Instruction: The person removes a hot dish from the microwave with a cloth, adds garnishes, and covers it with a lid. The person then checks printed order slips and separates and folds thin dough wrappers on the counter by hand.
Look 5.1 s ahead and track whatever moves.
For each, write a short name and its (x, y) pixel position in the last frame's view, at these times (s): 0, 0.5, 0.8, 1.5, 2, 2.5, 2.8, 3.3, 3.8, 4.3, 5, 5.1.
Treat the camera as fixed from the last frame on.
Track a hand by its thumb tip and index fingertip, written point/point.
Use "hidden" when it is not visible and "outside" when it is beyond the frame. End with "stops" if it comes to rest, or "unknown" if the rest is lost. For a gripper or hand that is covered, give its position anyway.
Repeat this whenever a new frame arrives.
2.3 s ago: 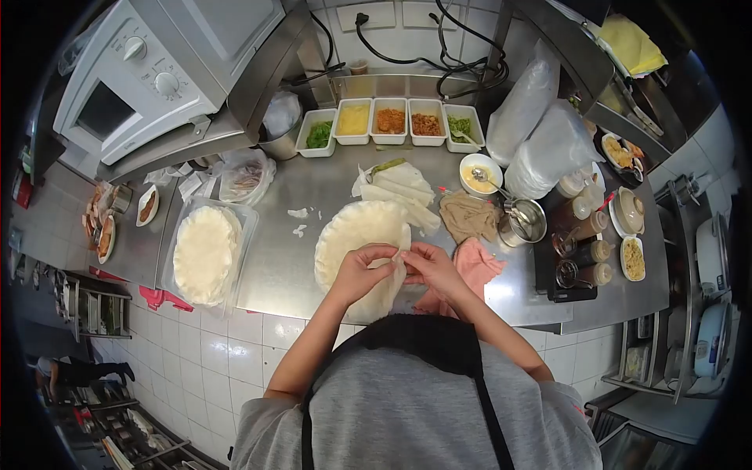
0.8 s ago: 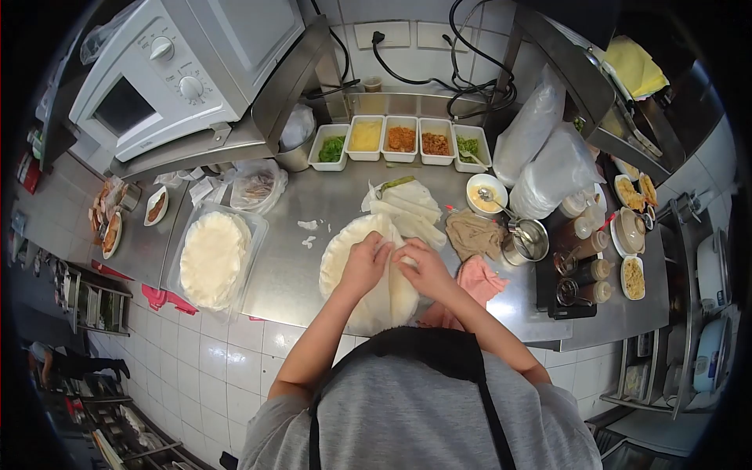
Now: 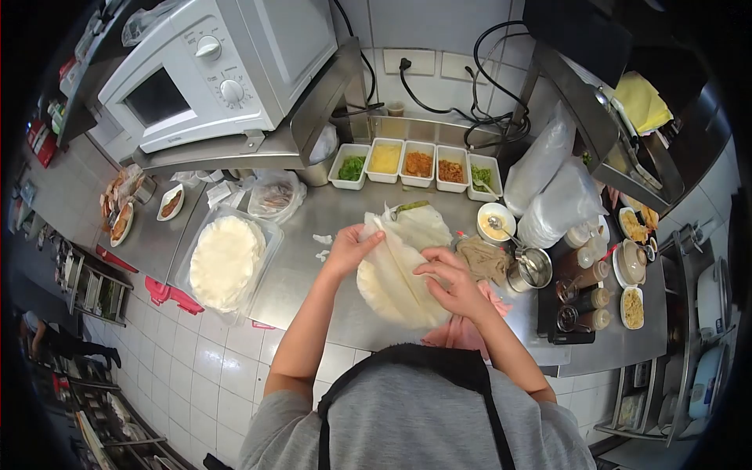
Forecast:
stack of thin round dough wrappers: (403, 282) (433, 269) (432, 252) (429, 260) (423, 266) (443, 284) (450, 266) (436, 281) (442, 267) (442, 280) (422, 273) (387, 281)
thin round dough wrapper: (383, 261) (385, 253) (380, 249) (384, 262) (371, 266) (371, 281) (368, 272) (381, 272) (364, 262) (374, 270) (286, 308) (283, 312)
left hand: (384, 235)/(384, 237) (380, 231)/(370, 232) (363, 240)/(362, 239) (382, 238)/(377, 233) (380, 250)/(378, 243) (394, 243)/(387, 238) (353, 241)/(348, 240) (398, 255)/(393, 248) (350, 237)/(345, 240) (367, 256)/(364, 253) (288, 282)/(290, 282) (290, 285)/(295, 283)
right hand: (429, 280)/(415, 269) (446, 244)/(439, 232) (460, 248)/(449, 239) (451, 245)/(446, 236) (442, 266)/(427, 262) (438, 258)/(429, 252) (461, 251)/(454, 243) (428, 268)/(418, 260) (454, 259)/(443, 250) (436, 269)/(417, 263) (390, 267)/(379, 234) (360, 287)/(348, 231)

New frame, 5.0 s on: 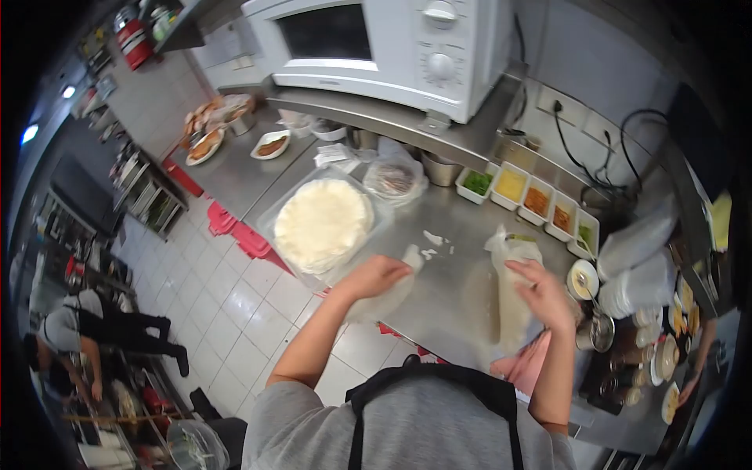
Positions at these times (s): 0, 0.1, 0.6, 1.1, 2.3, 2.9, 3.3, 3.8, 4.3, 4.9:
stack of thin round dough wrappers: (513, 303) (480, 299) (475, 294) (475, 294) (475, 294) (475, 294) (475, 294) (473, 293) (460, 294) (452, 301)
thin round dough wrapper: (388, 294) (392, 297) (369, 279) (328, 228) stops
left hand: (408, 271)/(406, 271) (420, 276)/(419, 275) (313, 235)/(329, 238) (293, 211)/(293, 205) (314, 230)/(313, 198) (299, 246)/(307, 201) (347, 202)/(345, 181) (372, 230)/(370, 206) (492, 321)/(494, 286) (498, 310)/(493, 304)
right hand: (515, 291)/(517, 259) (480, 300)/(492, 245) (411, 270)/(401, 247) (351, 202)/(354, 189) (323, 227)/(338, 195) (342, 240)/(349, 198) (379, 303)/(405, 273) (438, 313)/(439, 308) (522, 292)/(510, 289) (508, 306)/(503, 309)

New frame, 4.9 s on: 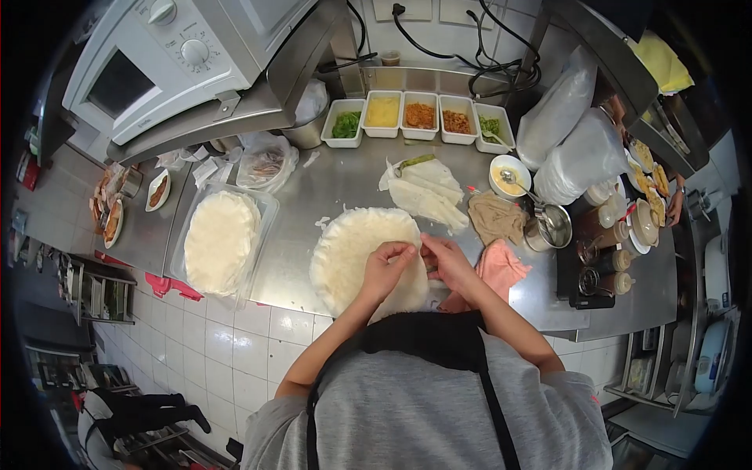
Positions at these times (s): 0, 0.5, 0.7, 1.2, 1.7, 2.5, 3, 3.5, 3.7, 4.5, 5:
stack of thin round dough wrappers: (365, 261) (357, 259) (354, 263) (359, 270) (390, 255) (392, 266) (402, 271) (402, 311) (414, 293) (395, 250) (393, 254)
thin round dough wrapper: hidden hidden hidden hidden (356, 251) (359, 255) (348, 254) (368, 235) (368, 256) (296, 249) (232, 262)
left hand: (413, 251)/(408, 246) (394, 252)/(394, 249) (392, 252)/(393, 251) (383, 244)/(376, 254) (350, 231)/(345, 247) (355, 210)/(342, 222) (323, 217)/(319, 226) (371, 202)/(363, 208) (367, 199)/(351, 208) (243, 238)/(246, 257) (195, 258)/(202, 268)
right hand: (423, 243)/(419, 248) (409, 248)/(405, 252) (400, 244)/(397, 245) (383, 254)/(385, 249) (408, 239)/(405, 237) (402, 233)/(385, 212) (427, 229)/(411, 204) (392, 235)/(399, 184) (397, 208)/(409, 190) (440, 213)/(438, 216) (441, 221)/(447, 222)

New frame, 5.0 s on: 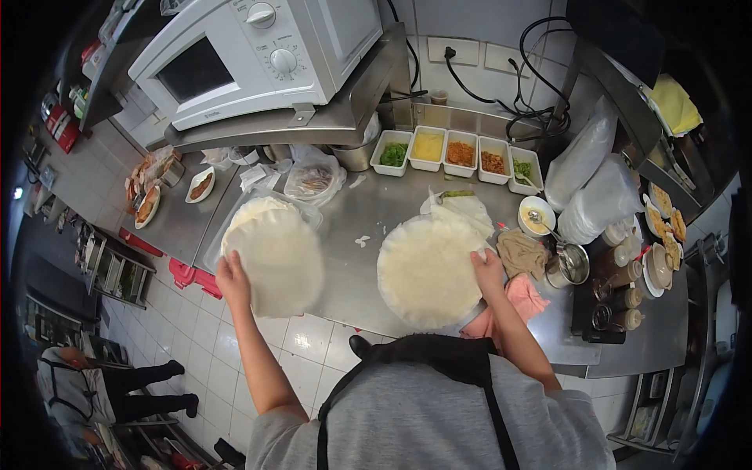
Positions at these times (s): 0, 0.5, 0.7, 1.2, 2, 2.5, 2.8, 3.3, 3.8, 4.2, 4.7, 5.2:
thin round dough wrapper: (275, 261) (430, 278) (434, 277) (445, 278) (437, 274) (431, 269) (431, 270) (430, 262) (433, 261) (429, 244) (432, 248) (429, 250)
left hand: (240, 250)/(243, 261) (422, 245)/(429, 248) (426, 263)/(429, 261) (449, 274)/(450, 264) (433, 261)/(432, 268) (421, 252)/(419, 254) (430, 244)/(426, 251) (405, 243)/(403, 247) (430, 237)/(425, 245) (394, 229)/(391, 243) (428, 223)/(427, 227) (390, 220)/(394, 222)
right hand: (472, 253)/(477, 254) (462, 261)/(456, 266) (460, 271)/(459, 273) (462, 260)/(460, 266) (447, 249)/(450, 257) (443, 241)/(447, 251) (435, 244)/(439, 251) (449, 235)/(454, 243) (435, 231)/(443, 237) (458, 226)/(464, 237) (439, 222)/(447, 225) (462, 215)/(465, 224)

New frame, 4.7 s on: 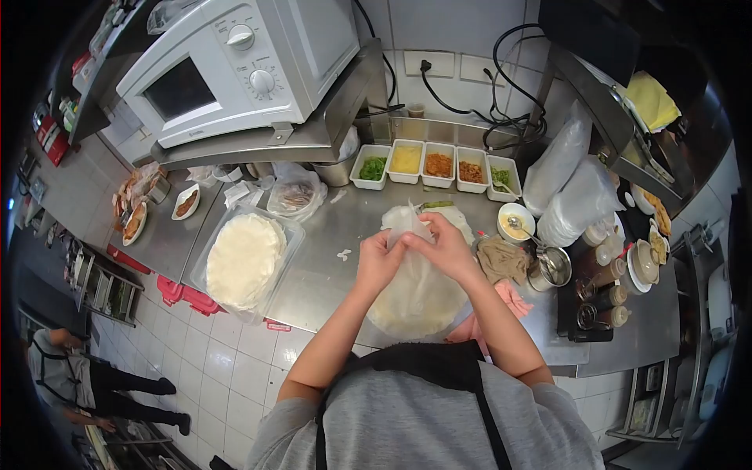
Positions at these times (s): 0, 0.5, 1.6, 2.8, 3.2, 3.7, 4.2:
thin round dough wrapper: (410, 258) (408, 262) (408, 259) (420, 274) (417, 277) (411, 265) (410, 244)
left hand: (406, 234)/(405, 239) (369, 233)/(372, 235) (380, 247)/(382, 252) (401, 250)/(395, 253) (398, 246)/(392, 244) (404, 243)/(405, 247) (361, 233)/(359, 238)
right hand: (415, 233)/(424, 235) (439, 225)/(441, 234) (430, 240)/(433, 244) (418, 252)/(422, 246) (423, 246)/(433, 248) (415, 249)/(421, 252) (450, 225)/(450, 228)

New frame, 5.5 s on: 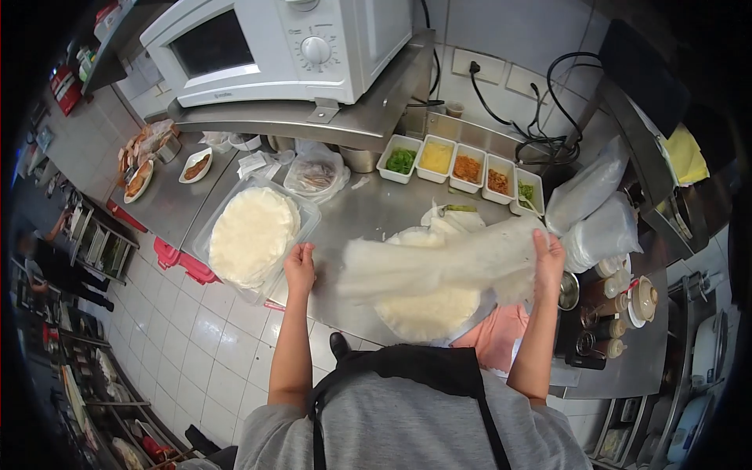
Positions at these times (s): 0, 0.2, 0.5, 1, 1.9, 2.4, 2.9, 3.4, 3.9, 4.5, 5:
thin round dough wrapper: (397, 268) (410, 272) (411, 275) (346, 247) (255, 234) hidden hidden hidden hidden hidden hidden
thin round dough wrapper: (498, 256) (489, 255) (486, 251) (489, 267) (381, 237) (232, 231) (241, 231) (245, 231) (226, 227) (241, 229) (243, 231)
left hand: (311, 244)/(315, 250) (338, 244)/(337, 248) (374, 243)/(368, 247) (302, 212)/(300, 217) (224, 221)/(226, 221) (215, 227)/(215, 220) (215, 222)/(214, 217) (223, 232)/(223, 219) (193, 223)/(198, 196) (219, 233)/(218, 210) (228, 249)/(222, 232)
right hand: (533, 231)/(528, 233) (511, 228)/(506, 229) (521, 227)/(517, 225) (548, 238)/(544, 234) (383, 200)/(386, 196) (223, 178)/(223, 174) (256, 203)/(250, 187) (269, 201)/(267, 187) (255, 216)/(251, 201) (257, 212)/(268, 190) (258, 214)/(263, 196)

